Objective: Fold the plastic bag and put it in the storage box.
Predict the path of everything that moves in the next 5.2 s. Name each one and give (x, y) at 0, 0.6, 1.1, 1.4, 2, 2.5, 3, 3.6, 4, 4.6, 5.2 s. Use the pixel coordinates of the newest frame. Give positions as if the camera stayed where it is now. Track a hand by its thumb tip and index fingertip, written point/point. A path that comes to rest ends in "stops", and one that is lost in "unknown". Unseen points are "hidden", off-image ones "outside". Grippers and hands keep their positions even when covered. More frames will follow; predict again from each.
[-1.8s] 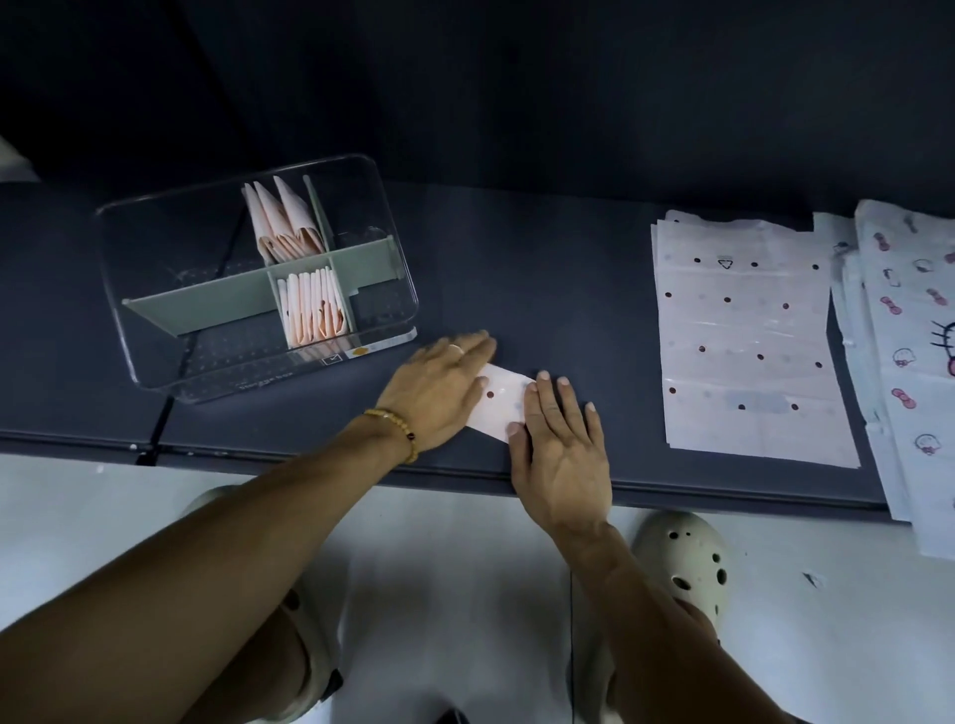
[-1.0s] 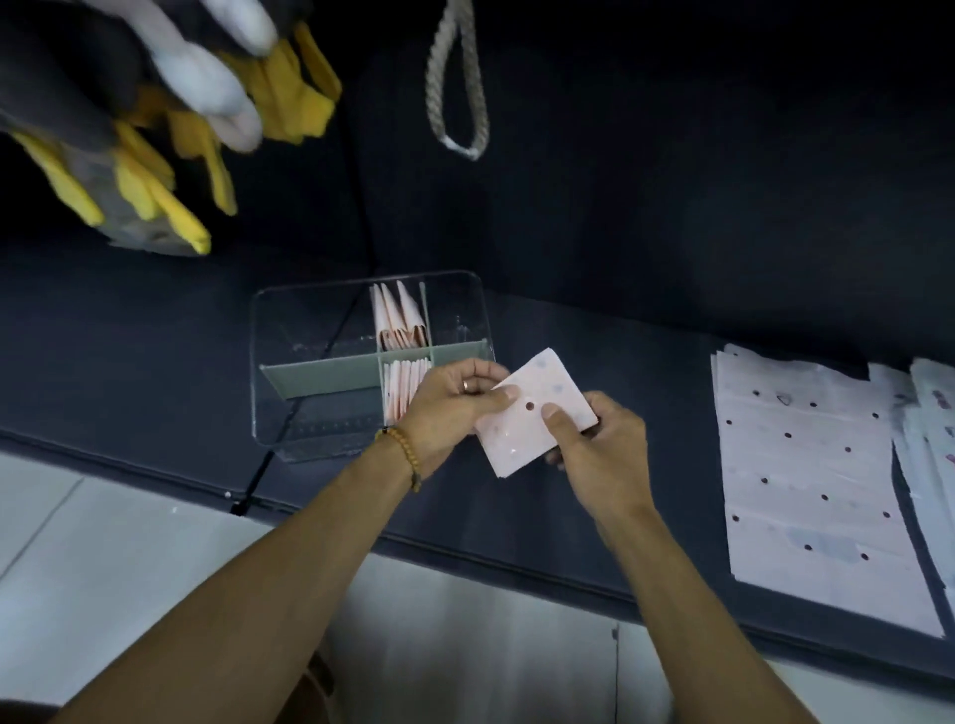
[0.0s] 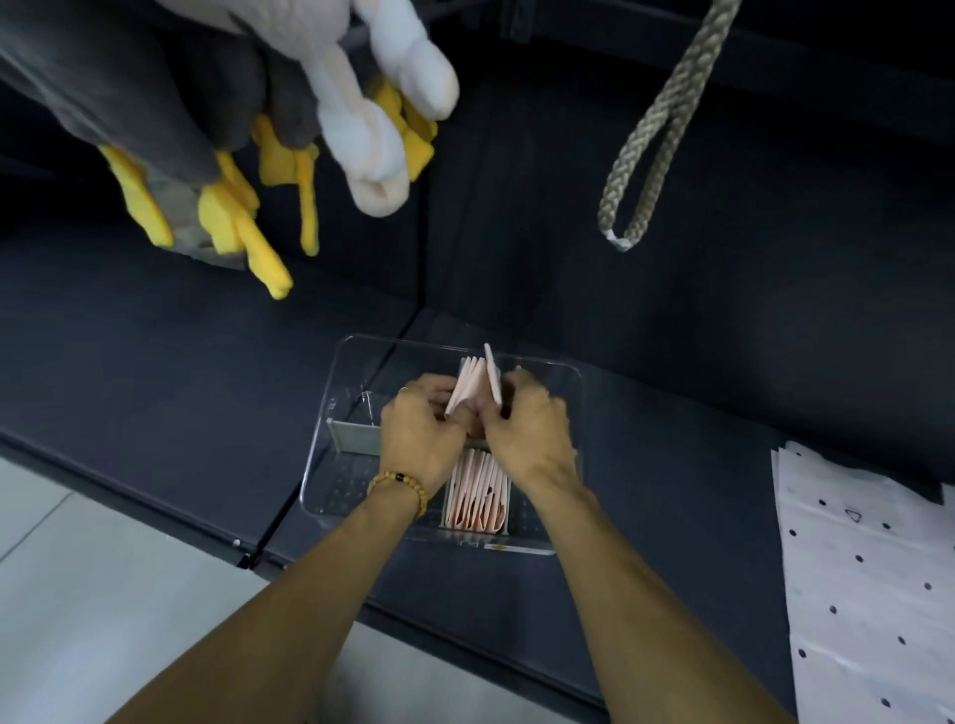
pink polka-dot plastic bag: (492, 376) (503, 398) (503, 398) (503, 398) (503, 398) hidden hidden hidden hidden hidden hidden
pink polka-dot plastic bag: (873, 597) (873, 597) (873, 597) (868, 608) (795, 614) (680, 613) (644, 609) stops
left hand: (469, 400)/(467, 386) (461, 416)/(465, 399) (804, 623)/(812, 609) (831, 707)/(837, 650) (767, 716)/(792, 606) (584, 634)/(594, 636) (602, 608)/(588, 585) (591, 595)/(562, 612) (593, 607)/(576, 596) (599, 661)/(627, 602) (623, 688)/(629, 630)
right hand: (486, 388)/(498, 386) (583, 406)/(583, 398) outside outside/(920, 716) (886, 705)/(890, 720) outside/(715, 682) (769, 666)/(750, 664) (740, 670)/(742, 691) (736, 676)/(749, 675) (618, 665)/(634, 601) outside/(716, 691)

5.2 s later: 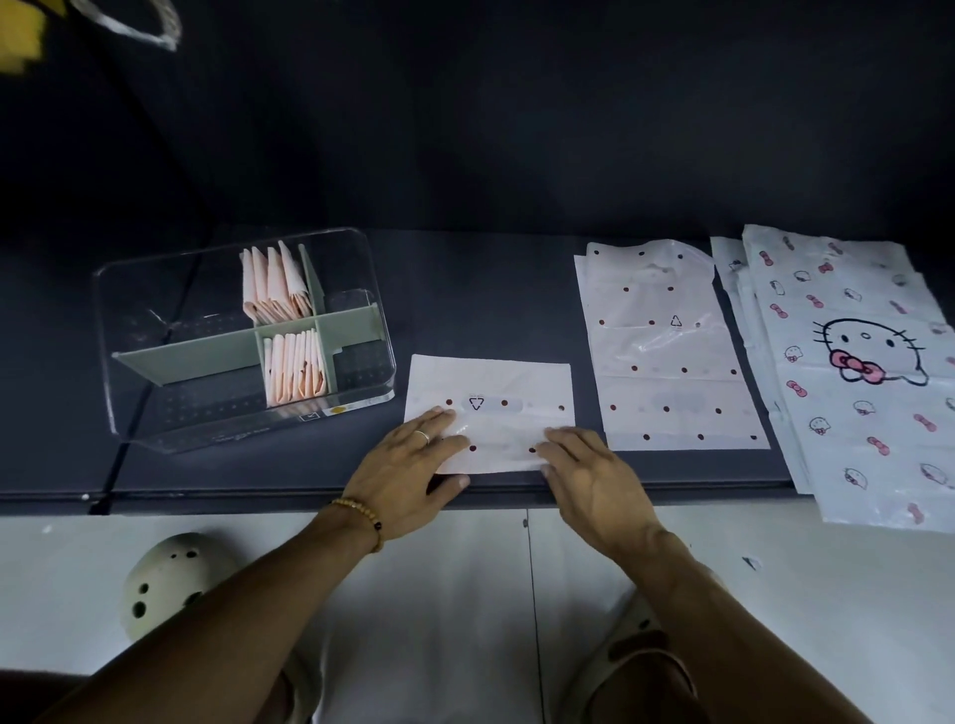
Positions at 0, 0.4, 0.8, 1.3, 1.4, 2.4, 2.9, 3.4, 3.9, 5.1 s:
pink polka-dot plastic bag: (489, 415) (492, 415) (482, 441) (482, 441) (485, 442) (480, 441) (478, 431) (464, 432) (458, 428) (479, 447)
left hand: (464, 470)/(468, 431) (445, 415)/(445, 425) (412, 416)/(397, 429) (400, 455)/(412, 414) (412, 458)/(423, 407) (417, 450)/(419, 408) (428, 490)/(443, 469) (453, 440)/(437, 460) (441, 427)/(422, 421) (456, 452)/(475, 408)
right hand: (545, 469)/(541, 446) (559, 431)/(557, 430) (552, 416)/(563, 434) (545, 416)/(557, 432) (544, 416)/(556, 430) (541, 464)/(544, 426) (486, 496)/(477, 463) (490, 431)/(491, 443) (482, 405)/(490, 419) (496, 464)/(505, 423)

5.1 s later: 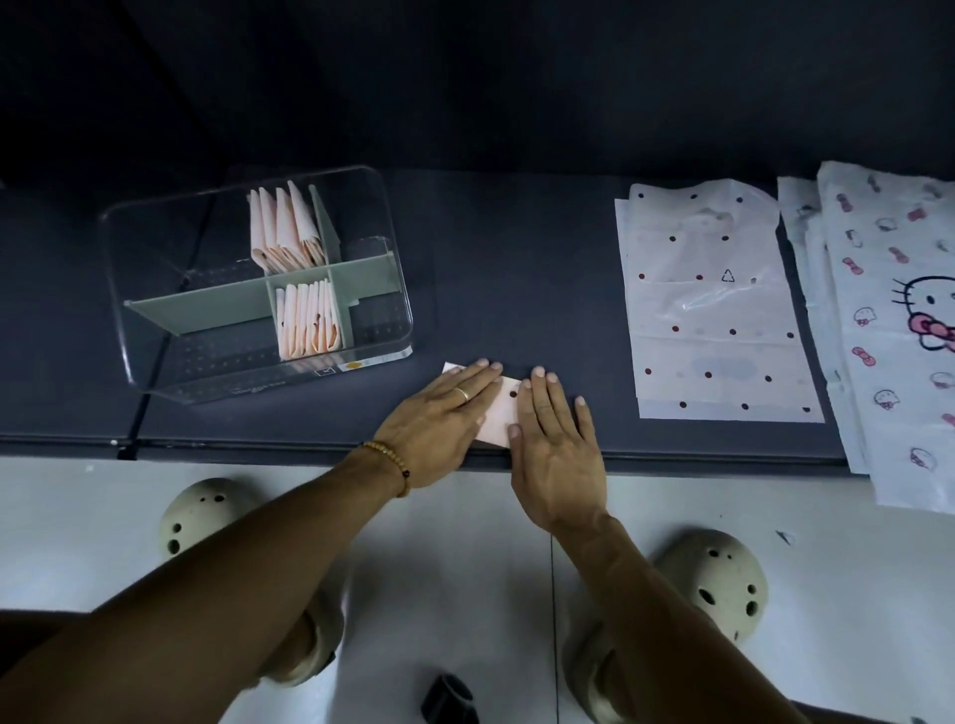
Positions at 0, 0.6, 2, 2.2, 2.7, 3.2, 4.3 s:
pink polka-dot plastic bag: (500, 409) (493, 410) (293, 181) (251, 196) (261, 208) (300, 218) hidden
pink polka-dot plastic bag: (716, 303) (716, 303) (716, 303) (716, 303) (716, 303) (716, 303) (557, 333)
left hand: (476, 413)/(497, 368) (483, 374)/(490, 345) (262, 232)/(234, 216) (262, 232)/(241, 222) (244, 229)/(235, 219) (546, 313)/(553, 299) (522, 392)/(569, 351)
right hand: (518, 427)/(529, 384) (517, 426)/(526, 384) (335, 185)/(337, 192) (270, 219)/(295, 209) (289, 208)/(299, 206) (702, 322)/(703, 312) (564, 404)/(563, 399)

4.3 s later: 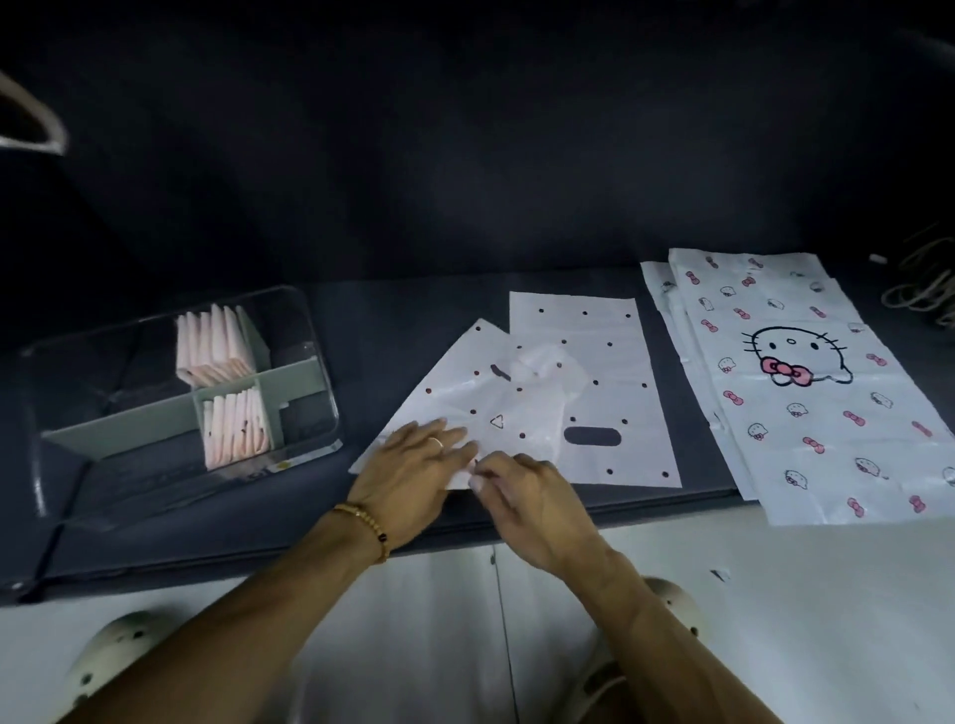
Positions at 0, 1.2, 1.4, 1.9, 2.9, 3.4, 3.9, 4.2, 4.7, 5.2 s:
pink polka-dot plastic bag: (475, 411) (446, 432) (443, 433) (439, 419) (454, 458) stops
left hand: (444, 469)/(482, 426) (381, 514)/(420, 470) (379, 515)/(414, 476) (412, 482)/(422, 479) (382, 454)/(369, 470) (388, 452)/(367, 431) (426, 494)/(430, 450) (422, 497)/(423, 453) (435, 500)/(432, 448) (411, 470)/(415, 477)
right hand: (480, 475)/(481, 470) (614, 405)/(598, 387) (524, 459)/(519, 428) (477, 499)/(467, 472) (516, 459)/(527, 462) (517, 445)/(530, 452) (474, 477)/(483, 457) (456, 498)/(454, 452) (505, 521)/(504, 502) (516, 466)/(518, 464)

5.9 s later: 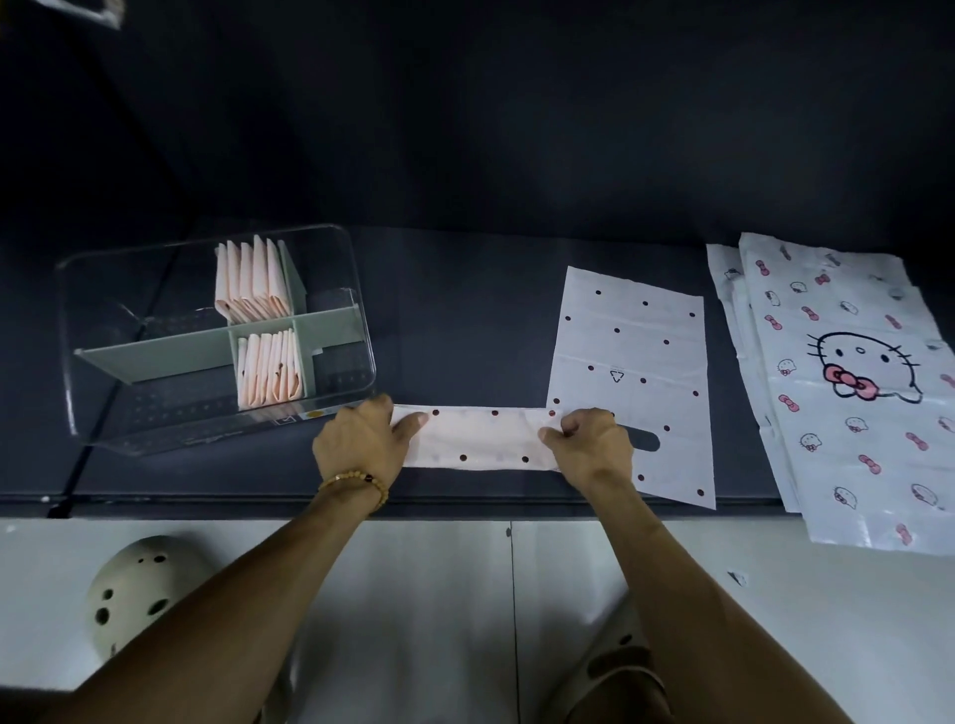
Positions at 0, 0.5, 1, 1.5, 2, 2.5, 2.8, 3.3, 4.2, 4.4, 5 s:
pink polka-dot plastic bag: (477, 437) (485, 437) (479, 437) (486, 435) (455, 428) (452, 439) (449, 438) (463, 439) (474, 443) (463, 440) (486, 451)
left hand: (423, 408)/(384, 421) (425, 453)/(434, 409) (422, 455)/(429, 412) (428, 448)/(434, 403) (407, 499)/(426, 470) (423, 442)/(406, 471) (426, 432)/(417, 441) (447, 445)/(457, 415) (451, 441)/(476, 395) (423, 429)/(442, 381) (480, 418)/(481, 418)
right hand: (548, 428)/(572, 452) (546, 426)/(569, 448) (438, 453)/(441, 402) (563, 453)/(562, 404) (471, 501)/(463, 467) (474, 443)/(476, 459) (470, 423)/(475, 438) (492, 407)/(499, 399) (491, 468)/(506, 434) (487, 467)/(503, 425) (503, 455)/(517, 408)

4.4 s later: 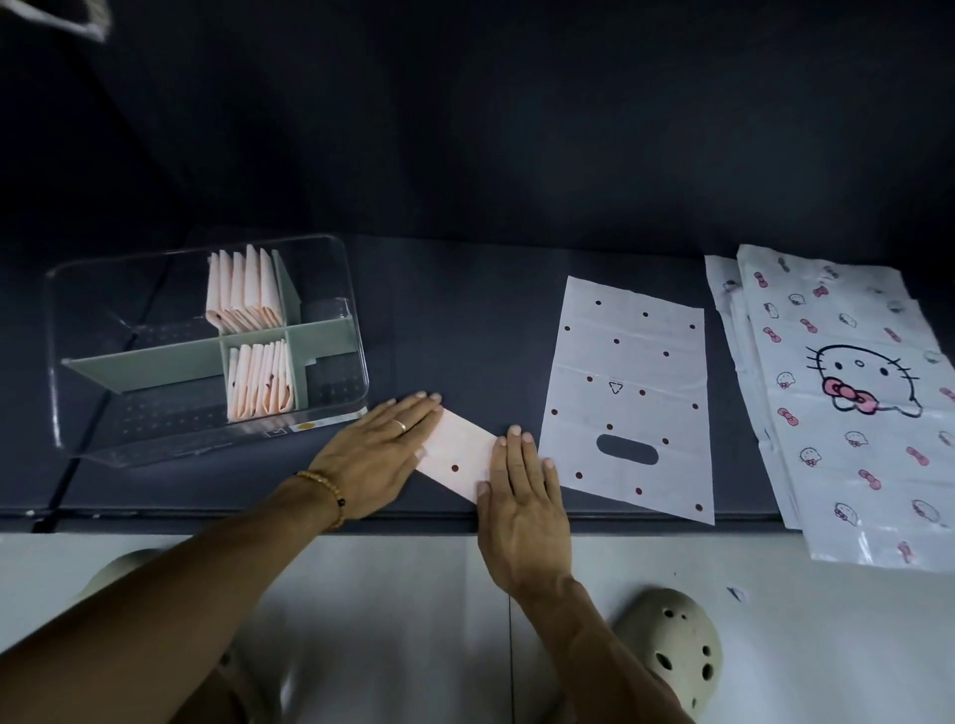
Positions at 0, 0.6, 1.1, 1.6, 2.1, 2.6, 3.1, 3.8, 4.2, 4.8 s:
pink polka-dot plastic bag: (458, 454) (482, 465) (377, 344) (325, 271) (251, 258) (265, 284) (265, 284) hidden hidden hidden
pink polka-dot plastic bag: (631, 396) (631, 396) (631, 396) (631, 396) (631, 396) (631, 396) (631, 396) (594, 406) (559, 435) (538, 419)
left hand: (418, 442)/(438, 393) (475, 431)/(477, 431) (330, 331)/(323, 325) (237, 301)/(196, 273) (220, 297)/(195, 281) (192, 292)/(184, 270) (503, 399)/(513, 381) (570, 474)/(562, 414) (513, 458)/(513, 471) (483, 418)/(467, 425)
right hand: (482, 482)/(500, 438) (499, 470)/(513, 421) (384, 351)/(376, 351) (328, 281)/(325, 278) (236, 281)/(251, 262) (290, 283)/(305, 266) (665, 426)/(673, 417) (626, 484)/(620, 482) (600, 451)/(613, 446) (627, 435)/(616, 432)

